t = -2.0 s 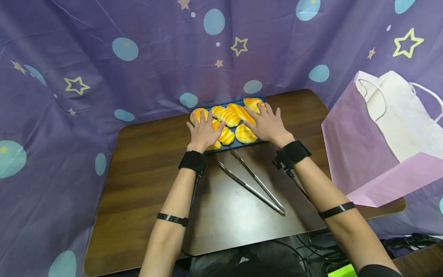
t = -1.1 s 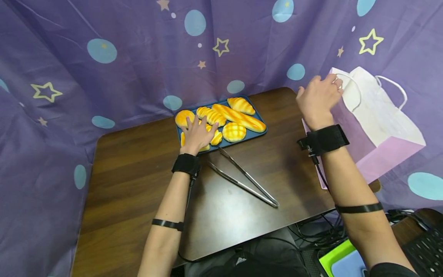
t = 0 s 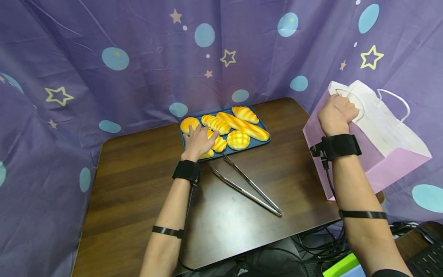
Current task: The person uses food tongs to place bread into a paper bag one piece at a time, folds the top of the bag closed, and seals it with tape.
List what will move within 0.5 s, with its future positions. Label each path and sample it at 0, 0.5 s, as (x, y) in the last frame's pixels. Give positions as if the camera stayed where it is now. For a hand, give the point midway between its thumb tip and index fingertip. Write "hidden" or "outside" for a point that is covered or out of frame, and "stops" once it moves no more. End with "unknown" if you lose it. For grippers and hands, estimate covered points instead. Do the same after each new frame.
purple paper bag: (368, 138) (359, 118)
right hand: (341, 104) (330, 93)

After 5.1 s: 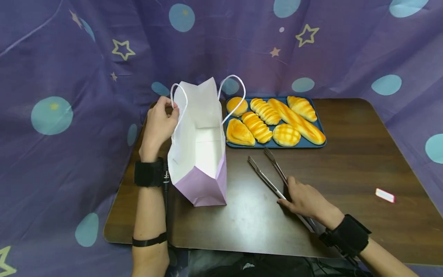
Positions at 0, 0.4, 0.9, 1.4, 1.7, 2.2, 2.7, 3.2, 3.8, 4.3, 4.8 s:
purple paper bag: (198, 143) (198, 142) (197, 142) (197, 145) (196, 145) (197, 146) (197, 147) (198, 147) (197, 150) stops
metal food tongs: (283, 189) (284, 186) (279, 166) (269, 150) (267, 150) (266, 152) (266, 150) (283, 119) (287, 96) (283, 98) (256, 122)
triangular bread pastry: (239, 133) (239, 133) (239, 133) (239, 133) (239, 133) (239, 133) (238, 132) (249, 91) (240, 53) (221, 47) (198, 82)
right hand: (289, 194) (292, 190) (289, 169) (281, 154) (277, 155) (276, 158) (276, 156) (294, 132) (299, 105) (292, 108) (269, 129)

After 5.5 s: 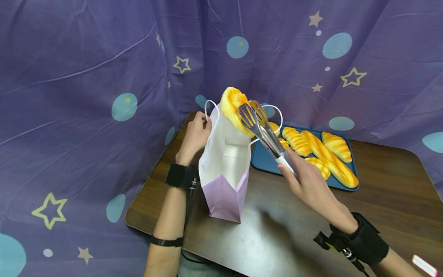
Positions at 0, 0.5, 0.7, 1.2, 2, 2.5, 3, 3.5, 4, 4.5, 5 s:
metal food tongs: (276, 148) (270, 147) (269, 148) (269, 148) (268, 152) (271, 151) (272, 153) (293, 144) (328, 143) (318, 165) (308, 173)
triangular bread pastry: (237, 110) (234, 111) (234, 112) (234, 111) (233, 117) (235, 115) (231, 127) (238, 158) stops
right hand: (283, 158) (276, 159) (276, 157) (274, 163) (274, 169) (275, 165) (276, 161) (298, 150) (334, 147) (323, 167) (315, 181)

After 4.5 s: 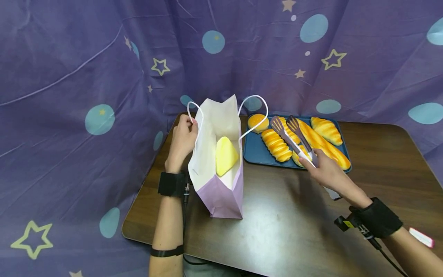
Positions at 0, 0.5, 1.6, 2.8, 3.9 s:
metal food tongs: (306, 154) (298, 163) (300, 166) (316, 133) (283, 132)
long ridged bread roll: (276, 145) (276, 145) (274, 145) (288, 95) (242, 81)
right hand: (311, 155) (305, 170) (311, 177) (328, 145) (295, 151)

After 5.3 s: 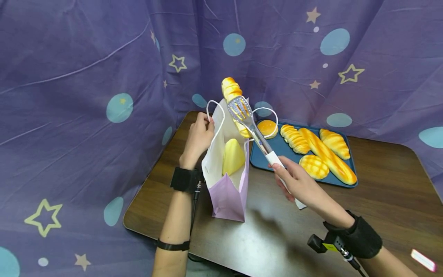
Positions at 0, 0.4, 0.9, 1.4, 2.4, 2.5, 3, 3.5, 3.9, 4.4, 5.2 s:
purple paper bag: (226, 162) (228, 163) (228, 163) (229, 164) (233, 162) stops
metal food tongs: (267, 150) (270, 150) (271, 151) (275, 154) (281, 152) (282, 151) (336, 132) (336, 150) (328, 157) (327, 161) (322, 163)
long ridged bread roll: (237, 106) (243, 105) (242, 108) (244, 114) (248, 169) stops
right hand: (276, 169) (279, 168) (279, 170) (284, 171) (291, 164) (294, 162) (346, 146) (344, 158) (338, 162) (334, 169) (334, 168)

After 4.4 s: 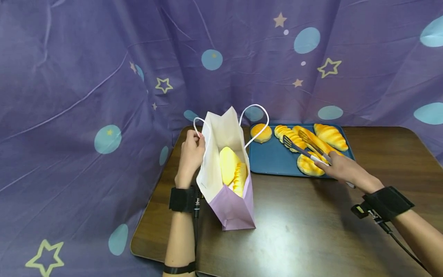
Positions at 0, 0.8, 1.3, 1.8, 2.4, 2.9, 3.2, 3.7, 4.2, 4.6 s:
metal food tongs: (318, 156) (315, 159) (316, 157) (316, 149) (312, 133) (308, 126) (296, 129) (270, 145) (263, 153) (262, 157)
pale spiral bread roll: (289, 138) (289, 138) (290, 136) (285, 123) (276, 97) (266, 76) (249, 77) (223, 98) (218, 111) (219, 116)
right hand: (326, 164) (327, 163) (326, 165) (324, 157) (323, 145) (319, 142) (308, 147) (285, 162) (275, 168) (274, 171)

